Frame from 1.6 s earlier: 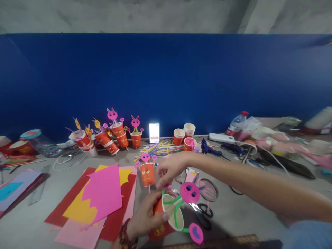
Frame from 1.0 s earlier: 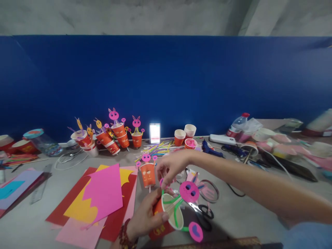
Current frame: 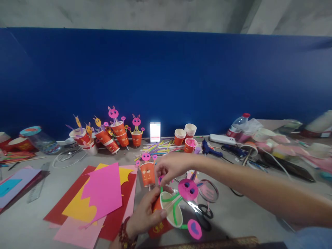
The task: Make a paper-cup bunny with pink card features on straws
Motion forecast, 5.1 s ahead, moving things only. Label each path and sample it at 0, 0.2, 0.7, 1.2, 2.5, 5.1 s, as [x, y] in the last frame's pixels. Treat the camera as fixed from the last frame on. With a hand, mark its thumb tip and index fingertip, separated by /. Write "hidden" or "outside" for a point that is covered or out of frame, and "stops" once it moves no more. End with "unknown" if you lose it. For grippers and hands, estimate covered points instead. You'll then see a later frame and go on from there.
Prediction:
red paper-cup bunny with green straws: [165, 212] [165, 213] [164, 213] [156, 203] [154, 190] [155, 194]
blue hot glue gun: [210, 149] [210, 149] [210, 149] [210, 149] [210, 149] [200, 187]
left hand: [167, 212]/[171, 192] [166, 213]/[172, 193] [163, 214]/[170, 192] [151, 199]/[151, 178] [147, 185]/[149, 177] [146, 179]/[164, 184]
right hand: [162, 188]/[160, 181] [161, 190]/[164, 185] [155, 181]/[155, 178] [216, 157]/[211, 153] [219, 183]/[217, 178] [194, 190]/[197, 196]

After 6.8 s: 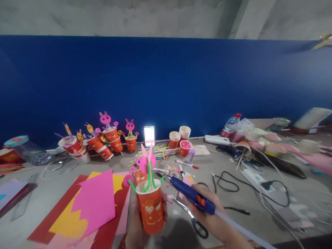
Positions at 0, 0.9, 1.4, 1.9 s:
red paper-cup bunny with green straws: [151, 206] [154, 206] [160, 213] [161, 214]
blue hot glue gun: [191, 194] [184, 200] [179, 204] [178, 205]
left hand: [141, 191]/[160, 195] [142, 191]/[161, 200] [149, 197]/[162, 201] [150, 197]/[163, 202]

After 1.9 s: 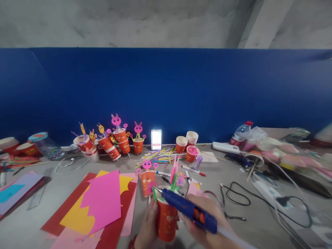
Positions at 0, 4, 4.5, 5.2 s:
red paper-cup bunny with green straws: [168, 219] [153, 205] [134, 182] [141, 182]
blue hot glue gun: [187, 210] [214, 162] stops
left hand: [157, 200]/[170, 206] [147, 201]/[153, 193] [138, 185]/[127, 175] [146, 188]/[131, 177]
right hand: [181, 212]/[190, 224] [206, 199]/[201, 191] unknown

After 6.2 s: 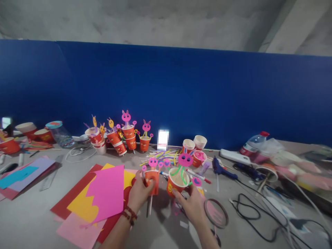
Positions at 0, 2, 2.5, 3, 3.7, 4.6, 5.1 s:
red paper-cup bunny with green straws: [178, 183] [170, 197] hidden hidden [171, 198] [172, 201] [174, 201]
red paper-cup bunny with orange straws: [151, 183] [174, 181] [175, 181] [175, 184] stops
left hand: [151, 180]/[142, 170] [168, 189]/[157, 170] [169, 189]/[158, 171] [169, 191]/[161, 174] [169, 192]/[163, 173] [170, 195]/[162, 178] [170, 195]/[159, 174]
right hand: [175, 189]/[180, 181] [165, 201]/[171, 187] unknown

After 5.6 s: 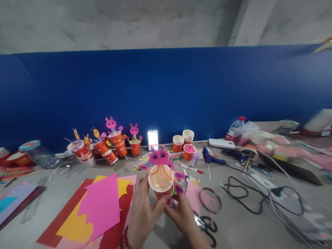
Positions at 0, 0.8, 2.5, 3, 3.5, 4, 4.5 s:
left hand: [162, 194]/[149, 174] [160, 189]/[150, 171] [158, 195]/[146, 179] [161, 195]/[145, 176] [156, 197]/[160, 186] [153, 193]/[162, 192] [153, 193]/[164, 194]

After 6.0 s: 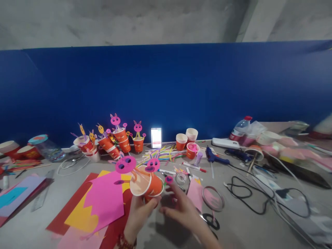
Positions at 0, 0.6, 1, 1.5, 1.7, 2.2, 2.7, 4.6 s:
red paper-cup bunny with green straws: [156, 192] [153, 191] [155, 191] [141, 185] [136, 190] [143, 193] [153, 198] [188, 178]
red paper-cup bunny with orange straws: [145, 184] [166, 173] [172, 167] [186, 183] [178, 183] [171, 183] [167, 180] [158, 190]
left hand: [159, 194]/[155, 186] [162, 193]/[151, 180] [163, 192]/[152, 178] [141, 182]/[139, 173] [133, 189]/[132, 174] [140, 197]/[139, 180] [158, 210]/[147, 184] [157, 198]/[149, 177]

